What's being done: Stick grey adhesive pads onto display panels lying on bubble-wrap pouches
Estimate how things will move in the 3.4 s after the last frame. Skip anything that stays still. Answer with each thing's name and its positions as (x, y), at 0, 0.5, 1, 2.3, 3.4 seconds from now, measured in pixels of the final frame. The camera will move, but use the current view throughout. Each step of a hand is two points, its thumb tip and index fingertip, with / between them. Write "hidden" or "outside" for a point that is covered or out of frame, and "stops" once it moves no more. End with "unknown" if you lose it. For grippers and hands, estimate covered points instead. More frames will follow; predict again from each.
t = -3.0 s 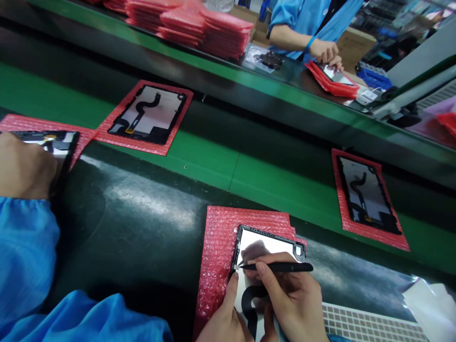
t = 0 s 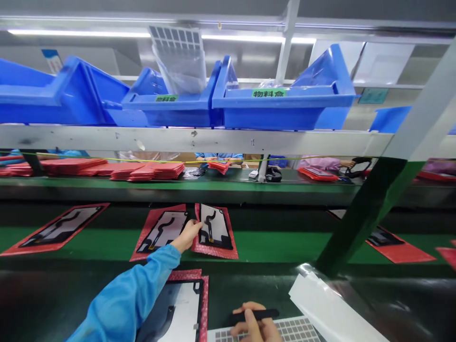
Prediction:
black tweezers: hidden (263, 299) (233, 331) (219, 291) (214, 290)
display panel on red bubble-wrap pouch: (214, 228) (159, 330) (160, 340) stops
left hand: (206, 217)/(205, 217) (128, 330)/(131, 289) outside outside outside/(194, 323)

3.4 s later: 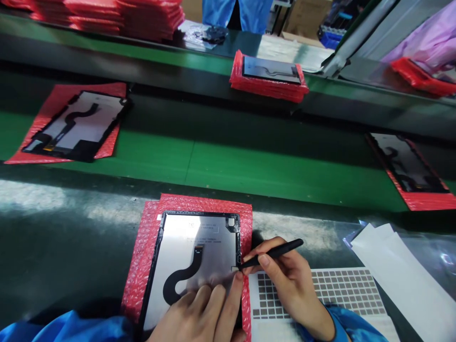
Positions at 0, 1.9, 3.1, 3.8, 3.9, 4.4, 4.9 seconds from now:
black tweezers: (273, 254) outside (259, 304) (189, 239) (189, 239) stops
left hand: (240, 320)/(239, 277) outside outside/(233, 317) (204, 306)/(214, 284) (205, 305)/(211, 284) (199, 294)/(201, 280) (200, 291)/(200, 282)
right hand: (260, 254)/(256, 254) outside (235, 297)/(239, 291) (171, 238)/(182, 238) stops

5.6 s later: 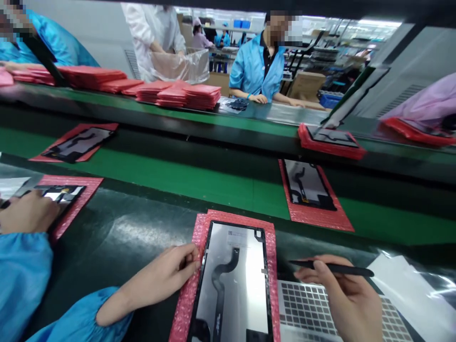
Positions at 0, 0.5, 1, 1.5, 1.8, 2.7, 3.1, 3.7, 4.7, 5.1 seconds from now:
black tweezers: (332, 268) (337, 284) (336, 286) (340, 287) (343, 285) (340, 307) (317, 321) (318, 318) (295, 267) (289, 255)
display panel on red bubble-wrap pouch: (234, 285) (229, 239) (229, 180) (164, 163) stops
display panel on red bubble-wrap pouch: (308, 184) (308, 184) (308, 184) (296, 185) (288, 190) (226, 289) (223, 279) stops
left hand: (198, 258)/(189, 270) (219, 210)/(207, 196) (233, 167)/(228, 162) (276, 181)/(269, 180) (261, 173)/(259, 173) (195, 303)/(174, 313) outside outside outside (262, 331)/(261, 278)
right hand: (313, 256)/(314, 260) (330, 276)/(321, 275) (329, 278)/(311, 275) (331, 280)/(314, 276) (334, 276)/(320, 271) (324, 302)/(315, 296) (301, 314)/(299, 311) (300, 311)/(298, 311) (288, 263)/(288, 266) (281, 251)/(279, 255)

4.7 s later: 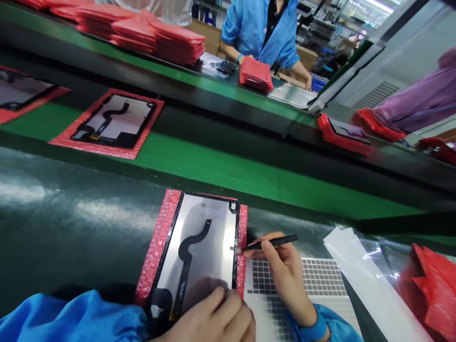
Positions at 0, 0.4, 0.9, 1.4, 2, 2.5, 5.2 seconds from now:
black tweezers: (270, 243) (265, 231) (263, 231) (262, 231) (296, 255) (290, 332) (208, 210)
left hand: (250, 331)/(248, 313) (231, 298)/(234, 253) (233, 291)/(231, 251) (235, 288)/(233, 245) (226, 287)/(233, 245) unknown
right hand: (264, 240)/(262, 242) (258, 228)/(255, 231) (256, 226)/(253, 231) (256, 227)/(254, 232) (287, 250)/(281, 249) (272, 333)/(269, 319) (195, 207)/(197, 211)

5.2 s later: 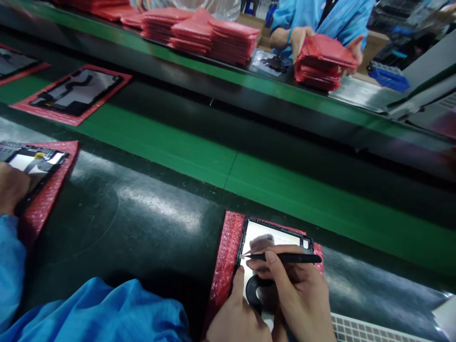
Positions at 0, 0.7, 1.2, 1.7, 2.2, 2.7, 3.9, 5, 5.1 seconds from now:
black tweezers: (283, 257) (283, 257) (320, 276) outside outside outside outside outside (345, 329)
display panel on red bubble-wrap pouch: (271, 277) (271, 277) (271, 277) (251, 305) (256, 186) (264, 161) (230, 142) stops
right hand: (266, 249)/(264, 251) (266, 250)/(264, 252) (308, 265)/(300, 264) outside outside/(366, 331) outside/(359, 330) outside outside (325, 319)/(316, 310)

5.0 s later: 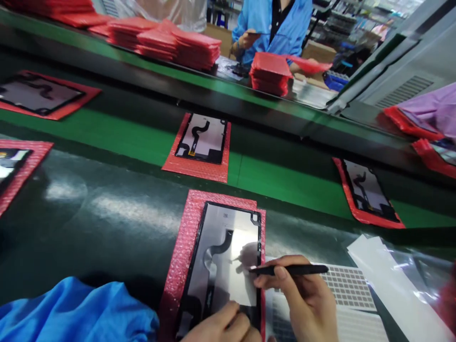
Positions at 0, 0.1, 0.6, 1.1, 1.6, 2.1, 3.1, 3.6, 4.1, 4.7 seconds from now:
black tweezers: (290, 270) (265, 247) (233, 225) (233, 225) (231, 224) (236, 221) (320, 268) (315, 265) (308, 265) (307, 260)
display panel on red bubble-wrap pouch: (223, 268) (223, 268) (223, 268) (223, 268) (223, 268) (223, 268) (229, 210) (243, 155) (234, 151) (234, 151)
left hand: (244, 332)/(251, 327) (232, 307)/(242, 289) (210, 285)/(232, 271) (206, 282)/(233, 273) (215, 281)/(228, 272) (217, 283)/(231, 270) (225, 187)/(204, 165) (249, 146)/(244, 137) (266, 320)/(270, 297) (266, 323)/(270, 301)
right hand: (275, 265)/(272, 265) (251, 242)/(251, 243) (220, 223)/(224, 225) (220, 222)/(223, 225) (218, 221)/(222, 224) (225, 218)/(227, 220) (317, 261)/(310, 260) (311, 260)/(302, 256) (298, 260)/(291, 258) (296, 256)/(292, 257)

